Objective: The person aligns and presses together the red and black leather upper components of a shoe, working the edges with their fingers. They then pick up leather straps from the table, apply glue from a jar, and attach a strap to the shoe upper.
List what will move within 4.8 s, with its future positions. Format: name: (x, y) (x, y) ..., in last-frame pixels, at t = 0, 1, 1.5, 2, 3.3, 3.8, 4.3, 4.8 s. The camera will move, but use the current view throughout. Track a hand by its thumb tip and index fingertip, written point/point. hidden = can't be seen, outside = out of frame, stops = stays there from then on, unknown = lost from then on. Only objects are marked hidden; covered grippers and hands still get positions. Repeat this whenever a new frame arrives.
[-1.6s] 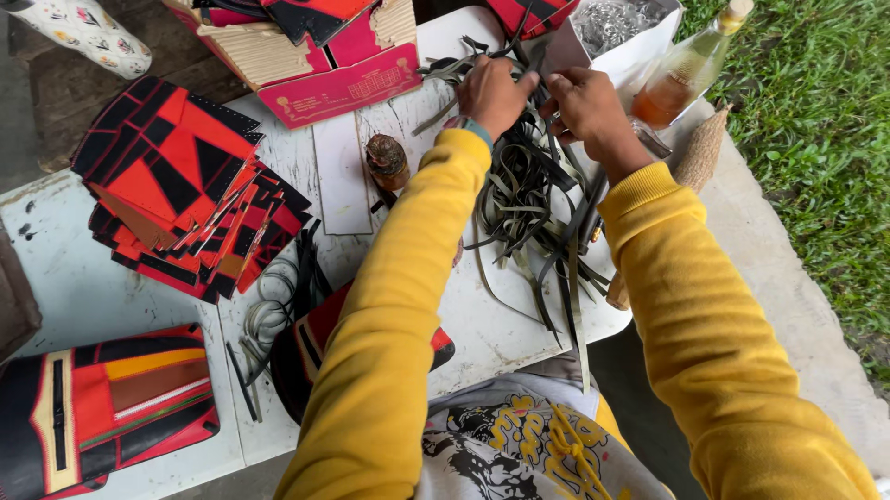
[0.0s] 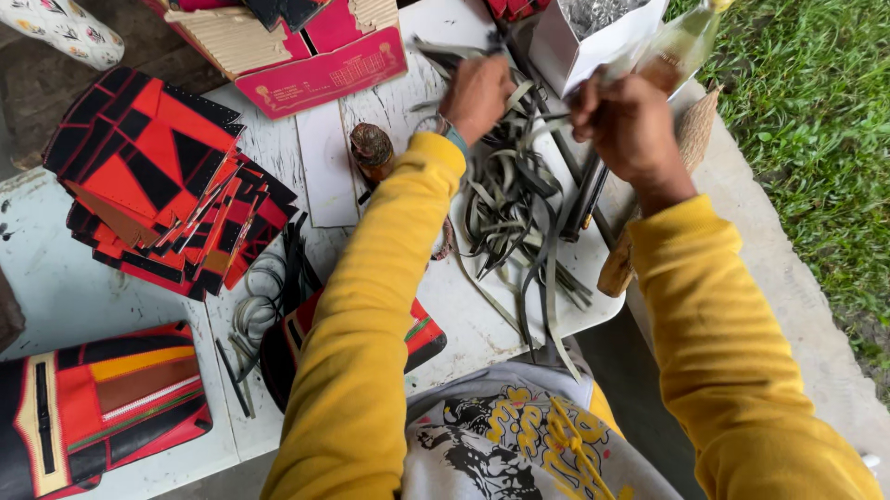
tangled bunch of leather straps: (512, 194) (485, 160) (481, 120) (501, 153) (488, 143) (491, 154) (510, 166) (491, 142)
left hand: (505, 81)/(504, 79) (502, 72)/(500, 60) (530, 205)/(540, 198) (502, 121)/(505, 97) (437, 202)/(432, 185) (490, 92)/(500, 62) (511, 122)/(511, 96) (446, 147)/(425, 149)
right hand: (616, 84)/(600, 102) (619, 337)/(594, 309) (547, 226)/(552, 219) (642, 362)/(646, 354) (531, 156)/(549, 127) (533, 160)/(524, 152) (596, 254)/(589, 246) (607, 218)/(599, 190)

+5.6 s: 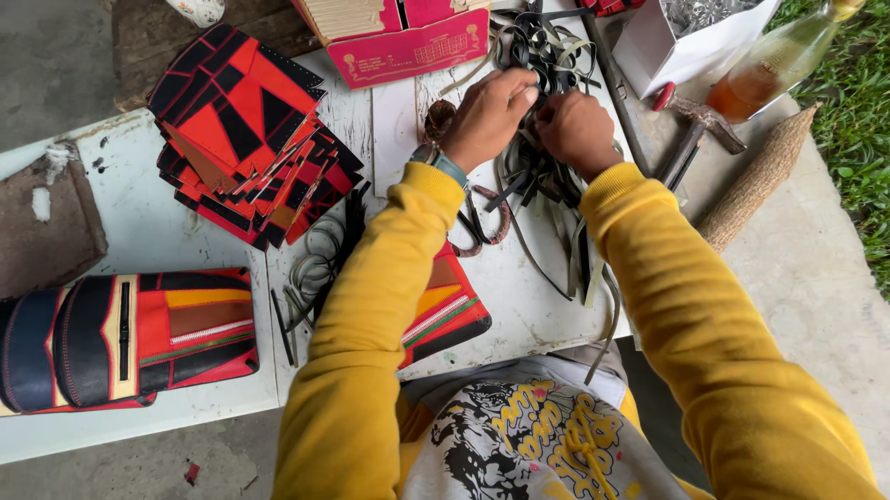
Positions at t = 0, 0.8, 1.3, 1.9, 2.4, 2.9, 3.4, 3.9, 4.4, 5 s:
red and black leather shoe upper: (424, 306) (424, 306) (424, 306) (424, 306) (424, 306) (412, 271) (492, 312) (496, 338) (453, 298) (497, 312)
long black and olive leather strap: hidden (715, 240) (794, 277) (805, 267) (703, 380) (620, 369) (546, 359) (520, 394) (530, 355) (538, 373)
tangled bunch of leather straps: (542, 146) (557, 140) (547, 265) stops
left hand: (534, 89)/(535, 74) (578, 105)/(582, 74) (766, 212)/(804, 153) (745, 420)/(710, 321) (634, 413)/(627, 416) (320, 250)/(336, 246) (445, 306)/(449, 282) (505, 316)/(496, 288) (375, 290)/(382, 279) (440, 298)/(457, 275)
right hand: (533, 128)/(544, 118) outside outside outside/(889, 299) (844, 271)/(816, 280) unknown

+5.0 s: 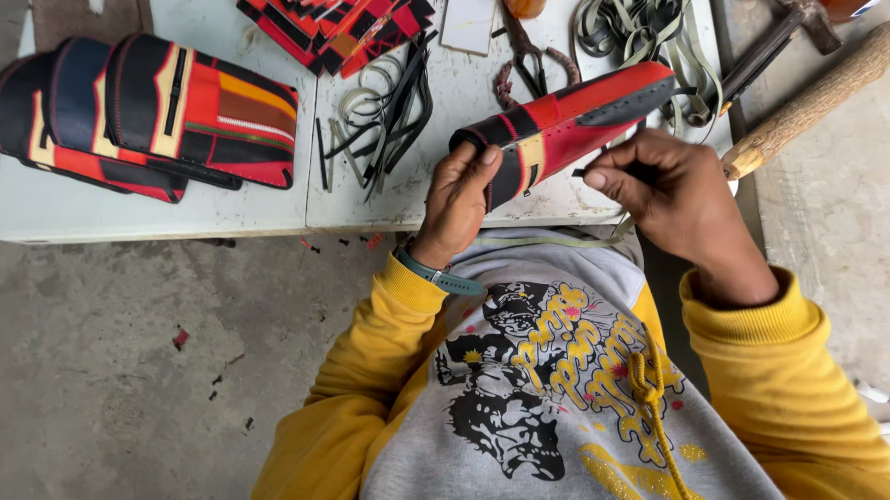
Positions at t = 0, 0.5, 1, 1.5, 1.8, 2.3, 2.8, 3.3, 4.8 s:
red and black leather shoe upper: (563, 128) (568, 140) (582, 144) (584, 142) (585, 144) (577, 150) (581, 148) (575, 144) (569, 169)
long black and olive leather strap: (570, 243) (574, 241) (580, 243) (576, 242) (571, 243) (627, 171) (620, 161) (610, 156) (582, 196)
left hand: (487, 153)/(509, 135) (529, 164)/(517, 196) (538, 165)/(524, 206) (541, 175)/(524, 210) (550, 196)/(545, 206) (520, 185)/(522, 195) (516, 189)/(513, 202) (512, 189)/(513, 189) (524, 248)/(559, 209)
right hand: (596, 180)/(600, 172) (575, 181)/(574, 176) (570, 185)/(581, 180) (565, 229)/(590, 185) (566, 212)/(575, 194) (659, 177)/(670, 165) (657, 156)/(672, 143) (637, 151)/(656, 139) (589, 186)/(640, 140)

